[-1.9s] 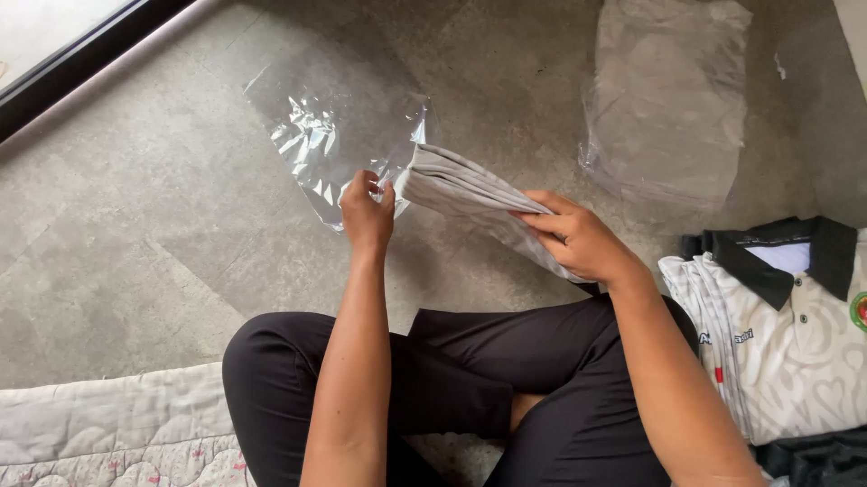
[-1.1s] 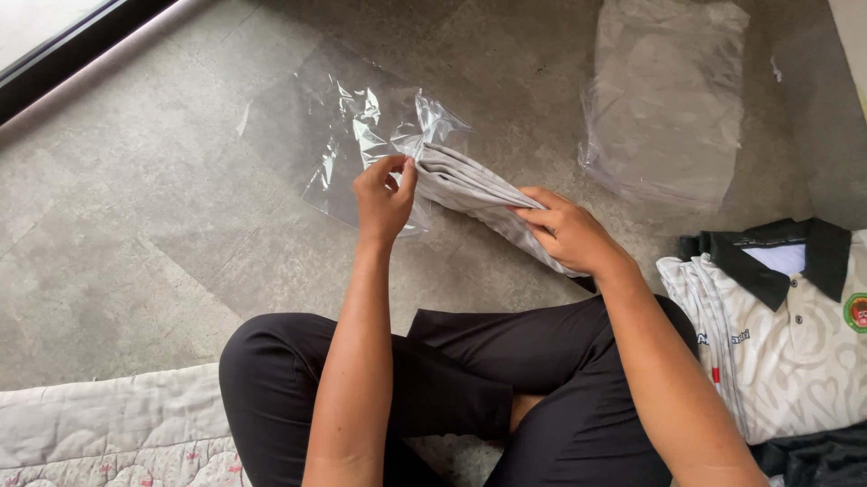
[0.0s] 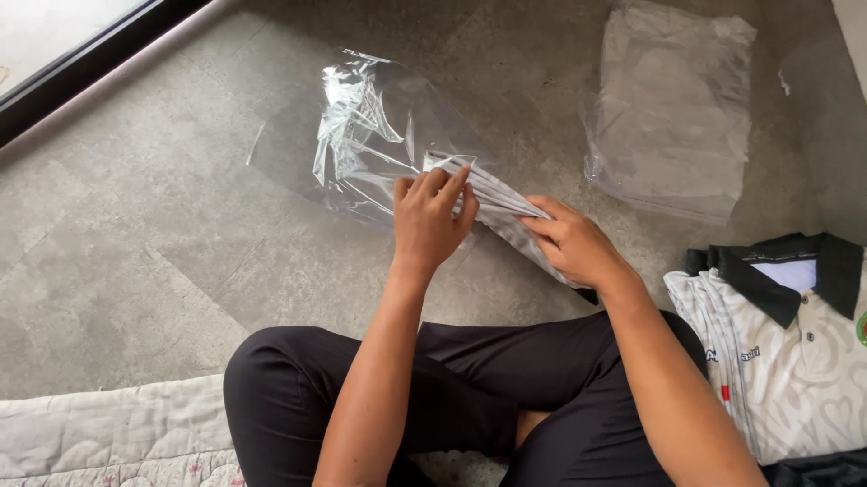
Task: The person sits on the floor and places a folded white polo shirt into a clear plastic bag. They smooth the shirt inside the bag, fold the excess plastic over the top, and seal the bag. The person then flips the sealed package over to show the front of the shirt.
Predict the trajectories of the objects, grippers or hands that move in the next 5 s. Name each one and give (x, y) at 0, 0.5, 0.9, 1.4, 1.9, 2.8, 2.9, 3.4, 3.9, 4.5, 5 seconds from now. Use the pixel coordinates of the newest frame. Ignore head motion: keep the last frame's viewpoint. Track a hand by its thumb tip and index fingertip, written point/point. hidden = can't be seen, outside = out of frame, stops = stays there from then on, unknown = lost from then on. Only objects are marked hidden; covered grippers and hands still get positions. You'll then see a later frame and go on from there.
folded white polo shirt: (501, 214) (504, 208) (503, 204) (502, 207) (513, 218) (507, 224) (507, 224) (490, 229) (473, 222) (468, 222) (471, 229)
clear plastic bag: (363, 146) (369, 147) (387, 151) (374, 184) (388, 194) (369, 198) (373, 205) (399, 205) (403, 187) (402, 178) (411, 193)
left hand: (465, 187)/(469, 169) (477, 189)/(485, 168) (508, 204)/(518, 185) (473, 184)/(477, 165) (503, 209)/(511, 193) (475, 188)/(477, 174) (478, 190)/(480, 176) (517, 213)/(523, 203) (523, 221)/(530, 211) stops
right hand: (533, 235)/(523, 225) (527, 229)/(518, 216) (530, 228)/(514, 218) (528, 226)/(516, 216) (533, 231)/(517, 229) (534, 230)/(520, 227) (533, 232)/(519, 228) (530, 239)/(514, 232) (528, 239)/(509, 219) stops

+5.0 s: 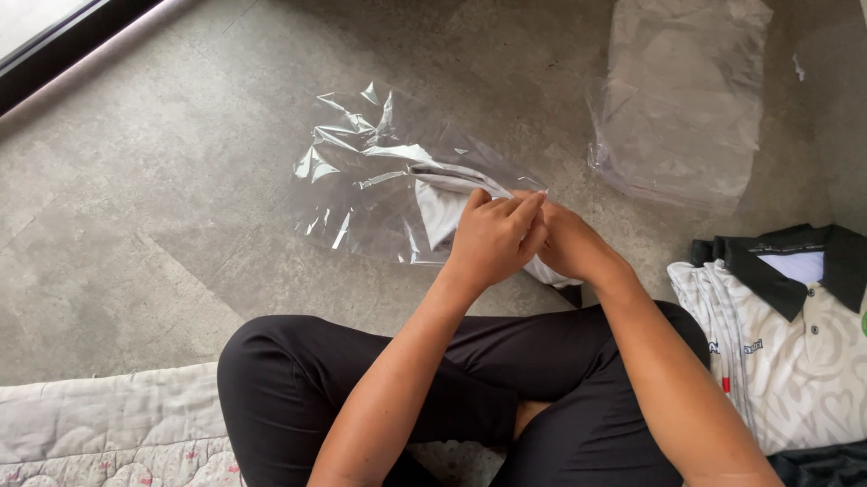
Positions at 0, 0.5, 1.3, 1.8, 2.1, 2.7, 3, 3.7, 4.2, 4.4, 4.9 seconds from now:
folded white polo shirt: (474, 221) (472, 213) (466, 223) (471, 236) (472, 236) (475, 238) (475, 238) (478, 236) (471, 232) (467, 232) (466, 240)
clear plastic bag: (413, 183) (417, 177) (426, 202) (458, 228) (457, 227) (457, 228) (458, 230) (453, 229) (458, 223) (449, 222) (446, 229)
left hand: (533, 217)/(541, 204) (550, 233)/(561, 221) (557, 247)/(564, 234) (586, 275)/(598, 257) (590, 272)/(599, 253) (333, 197)/(321, 185) (329, 221)/(329, 215) (343, 160)/(338, 157) (352, 128)/(347, 134) (341, 129)/(332, 137) (557, 325)/(505, 309)
right hand: (527, 232)/(510, 209) (540, 225)/(527, 207) (545, 241)/(532, 220) (522, 241)/(500, 206) (517, 243)/(494, 207) (518, 245)/(491, 228) (512, 242)/(492, 228) (512, 239)/(491, 229) (514, 241)/(488, 234) (510, 243)/(486, 232) (501, 248)/(483, 240)

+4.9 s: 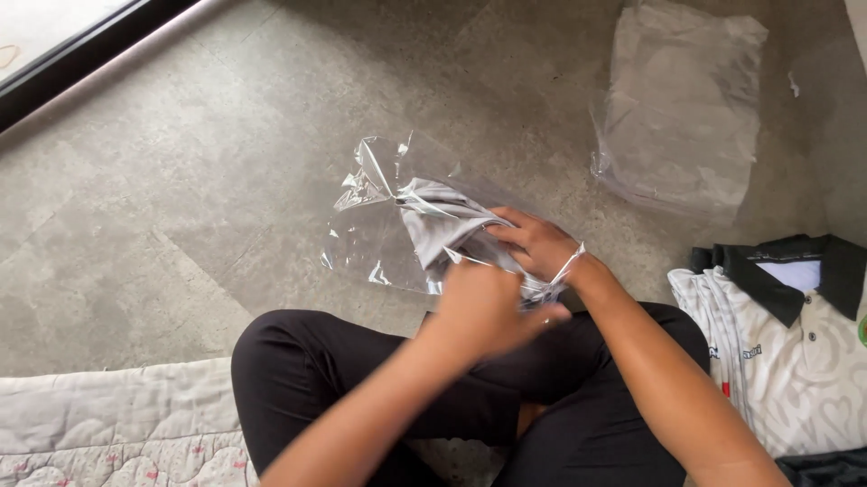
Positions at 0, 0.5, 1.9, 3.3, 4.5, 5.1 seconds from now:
folded white polo shirt: (469, 238) (464, 219) (461, 209) (474, 181) (470, 199) (462, 200)
clear plastic bag: (450, 227) (437, 199) (455, 208) (476, 179) (466, 197) (464, 201)
left hand: (555, 316)/(506, 302) (531, 312)/(519, 311) (540, 308)/(520, 319) (523, 278)/(514, 289) (386, 177)/(433, 177) (397, 175)/(463, 176)
right hand: (502, 246)/(485, 238) (484, 222)/(474, 195) (474, 209)/(461, 199) (487, 185)/(476, 171) (481, 189)/(477, 159) (466, 195)/(461, 164)

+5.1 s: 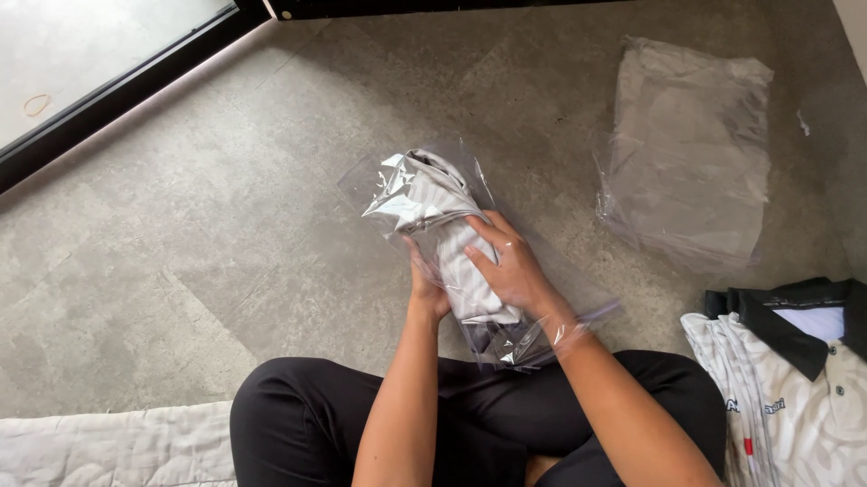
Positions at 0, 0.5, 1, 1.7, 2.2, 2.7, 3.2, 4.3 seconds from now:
folded white polo shirt: (465, 253) (481, 250) (473, 258) (460, 273) (447, 270) (440, 273) (435, 269) (446, 279)
clear plastic bag: (467, 254) (479, 252) (473, 258) (460, 267) (454, 267) (450, 269) (444, 267) (440, 275)
left hand: (400, 228)/(467, 225) (389, 221)/(416, 219) (380, 224)/(428, 201) (333, 201)/(348, 212) (339, 227)/(329, 237) (345, 223)/(339, 236) (350, 222)/(342, 233) (419, 275)/(407, 265)
right hand: (468, 251)/(463, 220) (491, 246)/(485, 212) (482, 249)/(469, 224) (471, 276)/(466, 243) (448, 296)/(442, 272) (448, 284)/(439, 273) (447, 289)/(437, 268) (468, 292)/(487, 254)

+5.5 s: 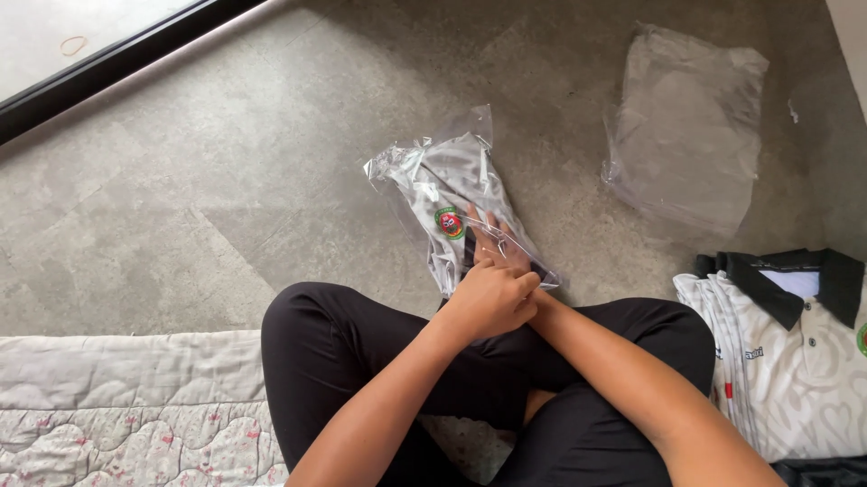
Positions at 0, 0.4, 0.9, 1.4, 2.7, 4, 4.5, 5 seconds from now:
clear plastic bag: (458, 203) (458, 205) (457, 204) (463, 206) (467, 216) stops
left hand: (534, 299)/(522, 296) (538, 299)/(522, 299) (535, 299)/(524, 295) (540, 304)/(529, 302) (369, 153)/(371, 155) (364, 154)/(369, 151) stops
right hand: (482, 243)/(474, 223) (471, 256)/(465, 233) (454, 269)/(454, 238) (472, 244)/(483, 217) (431, 201)/(449, 176) (446, 199)/(481, 170) (465, 190)/(497, 161) (427, 223)/(433, 188)

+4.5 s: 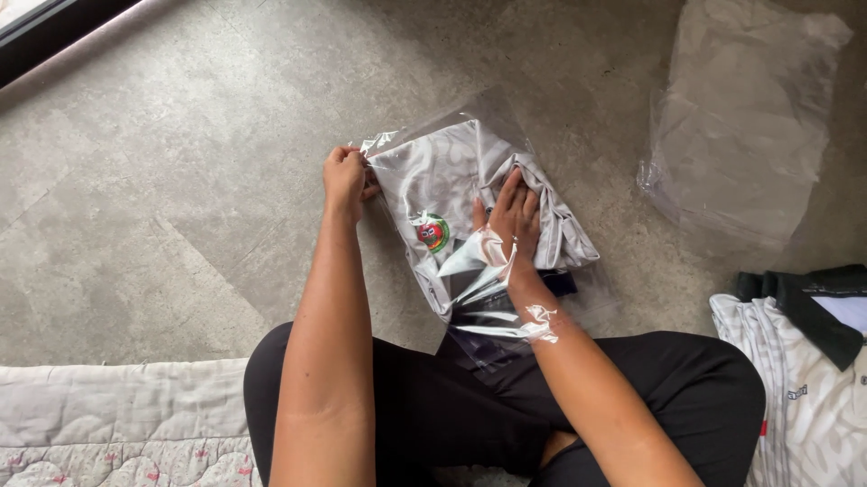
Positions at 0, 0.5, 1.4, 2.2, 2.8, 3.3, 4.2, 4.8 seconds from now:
folded white polo shirt: (477, 221) (475, 222) (470, 224) (471, 221) (457, 204) (447, 204) (451, 207) (454, 208)
clear plastic bag: (481, 227) (480, 228) (474, 230) (470, 226) (462, 217) (453, 215) (454, 205) (453, 204)
left hand: (358, 159)/(364, 153) (355, 157)/(361, 152) (355, 159)/(360, 156) (373, 153)/(362, 148) (363, 132)/(351, 129) (510, 230)/(503, 219) (528, 342)/(537, 328) (544, 343)/(544, 337)
right hand: (477, 202)/(518, 171) (432, 243)/(440, 202) (413, 240)/(420, 204) (432, 247)/(439, 206) (418, 234)/(427, 192) (416, 228)/(432, 192) (429, 250)/(446, 216) (431, 181)/(451, 144)

